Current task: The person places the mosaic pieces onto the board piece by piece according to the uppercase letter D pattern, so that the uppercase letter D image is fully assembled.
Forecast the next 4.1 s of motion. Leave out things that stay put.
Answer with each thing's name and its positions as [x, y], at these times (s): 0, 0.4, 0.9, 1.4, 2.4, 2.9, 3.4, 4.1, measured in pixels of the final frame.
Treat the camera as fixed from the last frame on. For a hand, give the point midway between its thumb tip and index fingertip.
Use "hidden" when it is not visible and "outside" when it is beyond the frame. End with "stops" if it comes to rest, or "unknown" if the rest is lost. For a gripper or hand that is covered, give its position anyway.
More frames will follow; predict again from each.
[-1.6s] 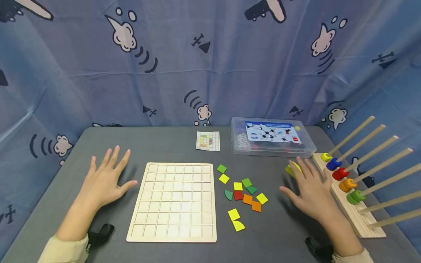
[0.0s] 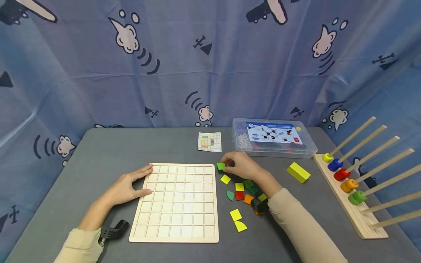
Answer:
light green square tile: [221, 167] [204, 170] [173, 172] [163, 176] stops
right hand: [229, 167] [211, 170] [181, 173] [172, 176] [174, 174] [204, 171] [248, 174] [257, 181]

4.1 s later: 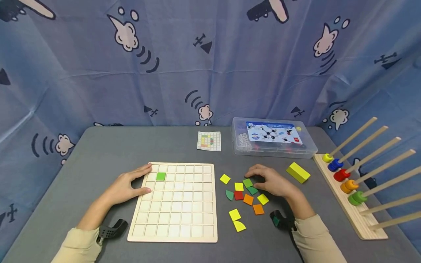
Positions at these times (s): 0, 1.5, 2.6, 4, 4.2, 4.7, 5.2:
light green square tile: [247, 183] [219, 179] [170, 176] stops
right hand: [256, 181] [226, 179] [180, 174] [216, 169] [225, 172] [231, 177] [231, 179]

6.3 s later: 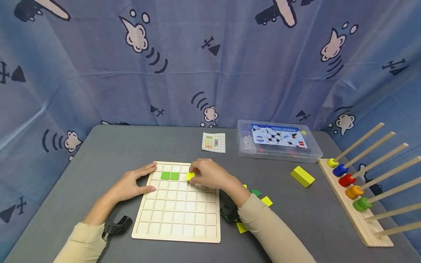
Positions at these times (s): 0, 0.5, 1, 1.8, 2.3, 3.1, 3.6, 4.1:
dark green quarter-circle tile: [233, 196] [233, 196] [233, 196] [233, 196] [232, 196] [234, 190] [215, 185] [193, 184]
right hand: [197, 177] [191, 177] [191, 178] [235, 190] [236, 197] [240, 189] [221, 183] [199, 181]

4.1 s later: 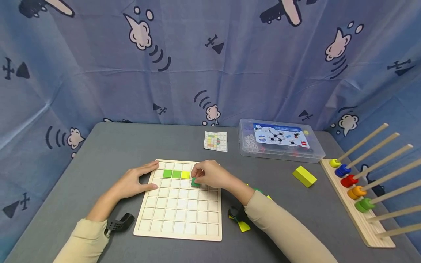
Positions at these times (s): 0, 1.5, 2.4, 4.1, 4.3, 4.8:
red square tile: [244, 199] [244, 199] [244, 197] [192, 193] stops
right hand: [201, 180] [235, 183] [249, 198] [200, 195] [200, 196] [208, 194]

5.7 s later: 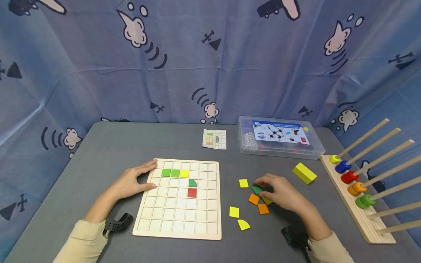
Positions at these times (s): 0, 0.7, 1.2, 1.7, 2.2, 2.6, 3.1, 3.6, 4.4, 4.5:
dark green quarter-circle tile: [257, 190] [256, 190] [255, 187] [231, 193] [201, 199] [191, 200] stops
right hand: [262, 189] [260, 189] [260, 186] [236, 191] [206, 200] [197, 202] [196, 202] [198, 203] [242, 210] [245, 216]

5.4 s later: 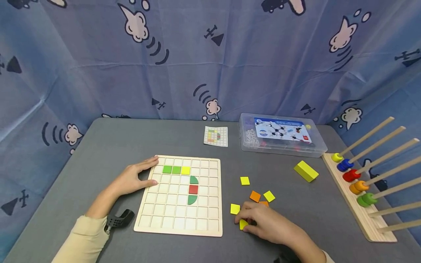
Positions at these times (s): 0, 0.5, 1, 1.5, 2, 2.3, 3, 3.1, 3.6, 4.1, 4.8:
yellow quarter-circle tile: [243, 224] [241, 222] [219, 214] [188, 211] [180, 209] stops
orange square tile: [255, 197] [255, 197] [255, 197] [255, 197] [255, 197] [255, 197] [255, 197] [255, 197] [255, 197] [255, 196] [241, 198]
right hand: [244, 228] [244, 224] [224, 215] [195, 212] [187, 209] [187, 210] [207, 205] [216, 202] [254, 194] [260, 197] [246, 199]

